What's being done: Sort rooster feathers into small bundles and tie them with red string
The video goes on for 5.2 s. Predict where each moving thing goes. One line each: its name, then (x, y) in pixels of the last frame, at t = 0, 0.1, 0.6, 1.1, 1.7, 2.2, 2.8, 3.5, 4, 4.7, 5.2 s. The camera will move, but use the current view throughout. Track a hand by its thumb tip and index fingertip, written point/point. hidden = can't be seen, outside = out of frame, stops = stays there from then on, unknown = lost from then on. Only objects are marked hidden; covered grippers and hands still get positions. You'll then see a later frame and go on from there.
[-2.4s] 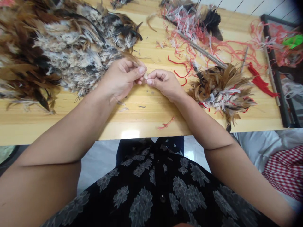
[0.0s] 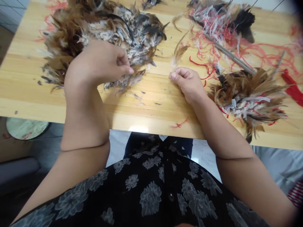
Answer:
small bunch of brown feathers: (177, 56) (177, 56) (177, 55) (171, 59) (170, 59) (169, 60) (158, 56) (174, 58) stops
left hand: (128, 73)/(122, 70) (128, 79)/(119, 76) (130, 72)/(129, 71) (169, 68)/(158, 69) (170, 70)/(161, 71) (173, 76)/(161, 73) (168, 67)/(153, 69) (126, 54)/(124, 53) (130, 86)/(120, 83) (142, 80)/(143, 75) (161, 69)/(148, 71)
right hand: (165, 72)/(170, 79) (165, 72)/(170, 79) (164, 72)/(169, 79) (156, 69)/(164, 78) (154, 70)/(164, 79) (151, 72)/(166, 82) (153, 72)/(162, 77) (161, 73)/(167, 80) (161, 72)/(166, 79) (162, 73)/(167, 80) (157, 68)/(168, 79)

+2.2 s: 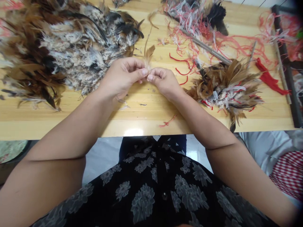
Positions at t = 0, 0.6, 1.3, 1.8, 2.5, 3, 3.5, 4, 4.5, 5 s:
small bunch of brown feathers: (148, 58) (136, 55) (153, 56) (155, 55) (152, 56) (153, 54) (150, 57) (144, 63) (137, 62) (135, 59)
left hand: (152, 74)/(142, 73) (147, 66)/(134, 69) (101, 56)/(98, 55) (114, 89)/(102, 87) (124, 81)/(124, 77) (141, 69)/(129, 72) (148, 73)/(134, 68) (145, 80)/(135, 75) (146, 81)/(139, 78) (153, 79)/(140, 75)
right hand: (131, 73)/(150, 81) (133, 72)/(144, 77) (143, 73)/(151, 79) (143, 71)/(150, 78) (144, 72)/(150, 79) (137, 68)/(151, 78) (135, 67)/(148, 77) (131, 76)/(144, 81) (134, 80)/(145, 84) unknown

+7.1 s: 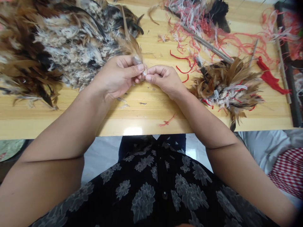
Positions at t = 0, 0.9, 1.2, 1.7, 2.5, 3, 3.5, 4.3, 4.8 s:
small bunch of brown feathers: (134, 50) (147, 58) (151, 53) (153, 49) (147, 56) (146, 55) (147, 55) (132, 49) (138, 55)
left hand: (150, 69)/(141, 71) (145, 72)/(139, 70) (141, 82)/(136, 74) (140, 66)/(130, 60) (142, 73)/(141, 71) (143, 72)/(137, 67) (145, 70)/(137, 69) (141, 66)/(136, 66) (146, 73)/(140, 69)
right hand: (134, 74)/(141, 78) (135, 72)/(149, 80) (137, 63)/(150, 76) (140, 60)/(151, 73) (137, 67)/(145, 76) (139, 65)/(145, 75) (136, 65)/(145, 78) (132, 72)/(145, 79) (134, 72)/(143, 76)

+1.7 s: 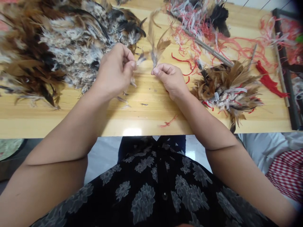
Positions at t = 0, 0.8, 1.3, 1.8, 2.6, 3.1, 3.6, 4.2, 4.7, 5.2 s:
small bunch of brown feathers: (156, 51) (149, 58) (149, 58) (150, 57) (135, 51) (140, 57) (136, 51) (137, 53) (136, 52) (143, 58)
left hand: (142, 68)/(132, 61) (144, 75)/(143, 73) (145, 74)/(139, 69) (146, 72)/(139, 70) (143, 68)/(139, 67) (148, 75)/(142, 71) (143, 69)/(143, 69) (146, 73)/(142, 73) (143, 71)/(141, 70) (153, 76)/(142, 75)
right hand: (143, 62)/(152, 75) (139, 68)/(146, 77) (141, 67)/(146, 77) (138, 67)/(147, 80) (134, 73)/(146, 80) (136, 73)/(145, 78) unknown

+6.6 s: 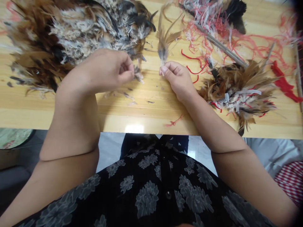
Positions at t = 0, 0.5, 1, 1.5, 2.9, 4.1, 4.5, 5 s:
small bunch of brown feathers: (164, 45) (159, 48) (155, 53) (155, 52) (158, 51) (156, 55) (155, 58) (151, 60)
left hand: (127, 77)/(129, 76) (150, 67)/(142, 57) (152, 70)/(148, 64) (154, 69)/(144, 63) (147, 69)/(142, 62) (138, 74)/(142, 73) (139, 74)/(142, 73) (141, 70)/(143, 71)
right hand: (151, 62)/(160, 76) (146, 64)/(156, 76) (144, 66)/(153, 76) (143, 67)/(152, 75) (147, 63)/(155, 78) (147, 65)/(155, 76) (146, 67)/(155, 77) (145, 69)/(154, 79)

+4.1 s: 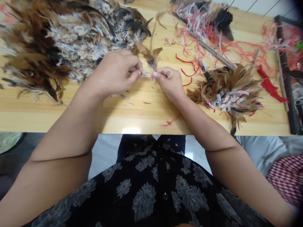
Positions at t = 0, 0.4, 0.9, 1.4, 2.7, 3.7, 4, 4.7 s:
small bunch of brown feathers: (151, 59) (151, 61) (147, 63) (153, 55) (151, 59) (156, 58) (146, 51) (141, 47)
left hand: (135, 76)/(138, 75) (135, 76)/(138, 75) (138, 73)/(140, 73) (134, 71)/(138, 66) (141, 75)/(143, 70) (162, 72)/(149, 74) (154, 71)/(143, 70) (155, 62)/(137, 66)
right hand: (144, 68)/(151, 78) (143, 70)/(151, 79) (141, 72)/(150, 81) (145, 68)/(151, 78) (142, 70)/(150, 80) (138, 68)/(154, 79) (135, 68)/(149, 78) (130, 63)/(145, 75)

